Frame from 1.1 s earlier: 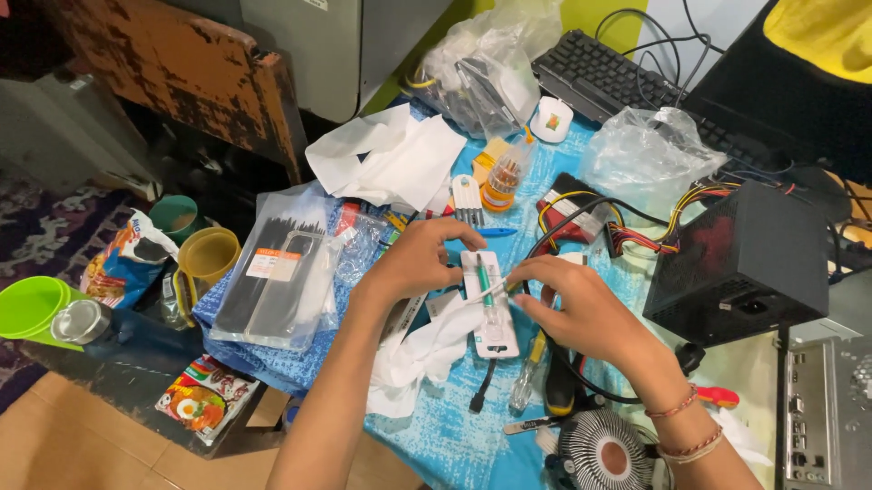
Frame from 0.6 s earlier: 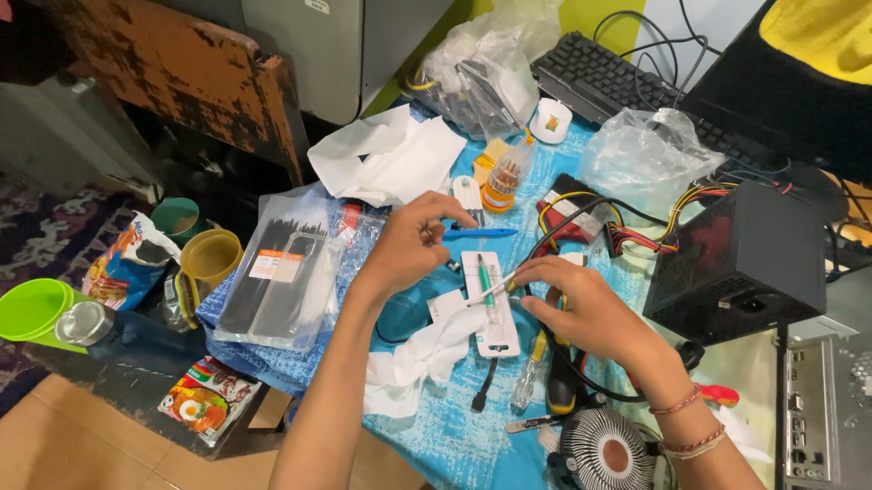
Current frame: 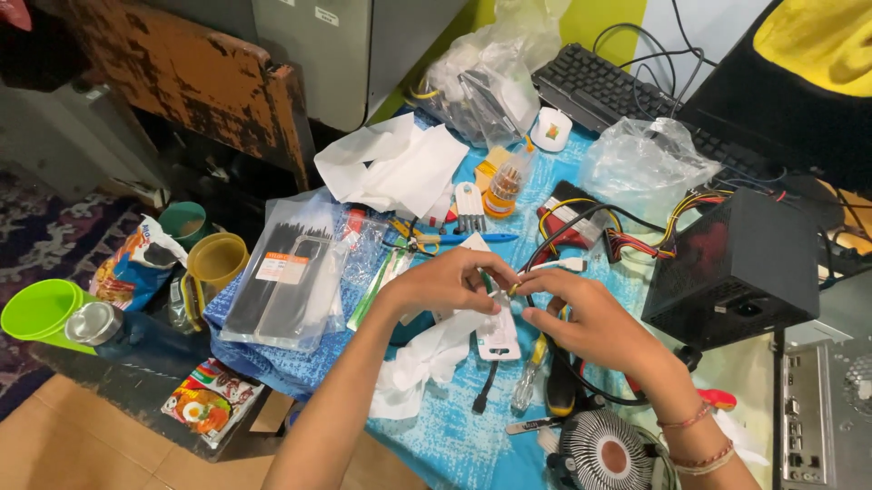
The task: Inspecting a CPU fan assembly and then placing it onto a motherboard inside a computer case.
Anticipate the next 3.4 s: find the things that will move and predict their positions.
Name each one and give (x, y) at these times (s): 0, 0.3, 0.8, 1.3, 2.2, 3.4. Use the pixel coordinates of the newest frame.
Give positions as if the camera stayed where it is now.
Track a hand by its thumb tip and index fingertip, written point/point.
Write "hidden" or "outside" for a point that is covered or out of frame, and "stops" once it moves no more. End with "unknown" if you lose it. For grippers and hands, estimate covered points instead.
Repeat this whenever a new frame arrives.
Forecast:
thin white thermal paste syringe: (501, 293) (506, 291) (566, 330) (653, 387) hidden hidden
left hand: (500, 308)/(519, 282) (504, 304)/(521, 280) (510, 274)/(508, 305) (675, 368)/(655, 384) outside outside
right hand: (529, 307)/(514, 291) (548, 302)/(523, 283) (655, 417)/(631, 407) outside unknown

